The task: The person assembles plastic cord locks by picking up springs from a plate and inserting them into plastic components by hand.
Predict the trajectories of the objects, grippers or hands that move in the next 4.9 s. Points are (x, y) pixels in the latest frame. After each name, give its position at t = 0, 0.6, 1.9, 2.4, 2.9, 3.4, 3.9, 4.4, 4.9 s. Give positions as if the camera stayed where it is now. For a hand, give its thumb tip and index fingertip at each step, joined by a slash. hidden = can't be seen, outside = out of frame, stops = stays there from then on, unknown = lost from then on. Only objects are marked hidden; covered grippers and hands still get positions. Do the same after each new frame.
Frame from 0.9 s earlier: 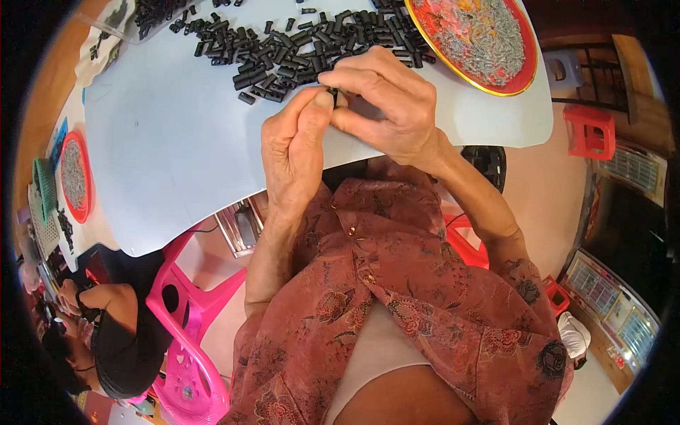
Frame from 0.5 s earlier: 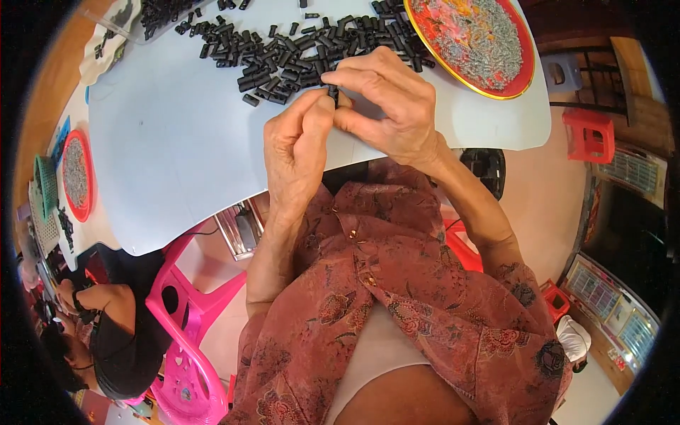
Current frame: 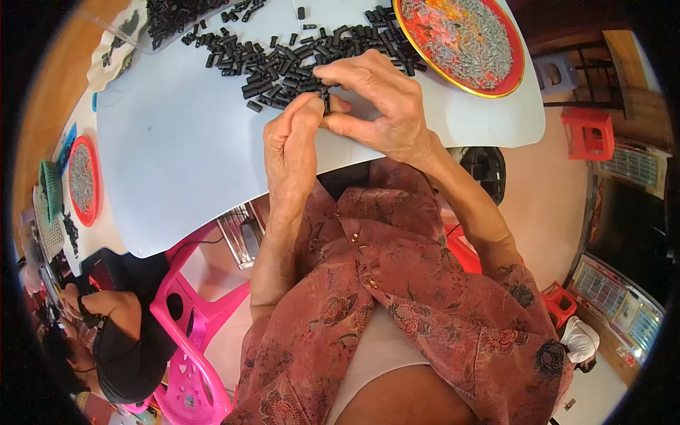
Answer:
black plastic cord lock: hidden hidden hidden hidden hidden hidden hidden (271, 12) (273, 68)
left hand: (317, 103)/(328, 97) (332, 108)/(336, 113) (323, 108)/(341, 125) (327, 109)/(343, 123) (329, 109)/(343, 124) (329, 107)/(341, 119) (330, 109)/(342, 118) (307, 110)/(326, 116) (263, 77)/(269, 69)
right hand: (333, 110)/(324, 77) (333, 121)/(332, 90) (276, 9)/(270, 5) (254, 6)/(242, 3) (266, 3)/(261, 1) outside (314, 5)/(311, 2) (282, 10)/(275, 3) (290, 68)/(274, 57)

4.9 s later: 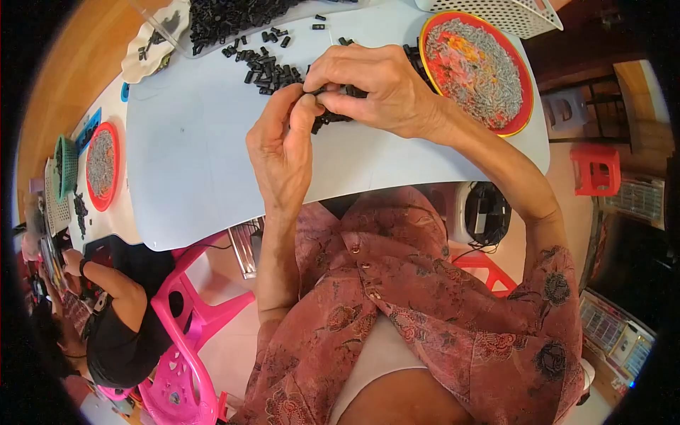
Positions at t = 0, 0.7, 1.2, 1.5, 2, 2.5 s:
black plastic cord lock: (313, 93) (376, 140) (374, 145) (372, 146) (373, 146) (370, 131)
left hand: (304, 100)/(308, 93) (370, 147)/(377, 142) (373, 152)/(370, 147) (371, 152)/(370, 145) (372, 153)/(369, 148) (368, 140)/(373, 132)
right hand: (329, 96)/(317, 84) (430, 74)/(425, 67) (462, 52)/(463, 50) (468, 46)/(468, 44) (459, 39)/(457, 32) (427, 59)/(418, 54)

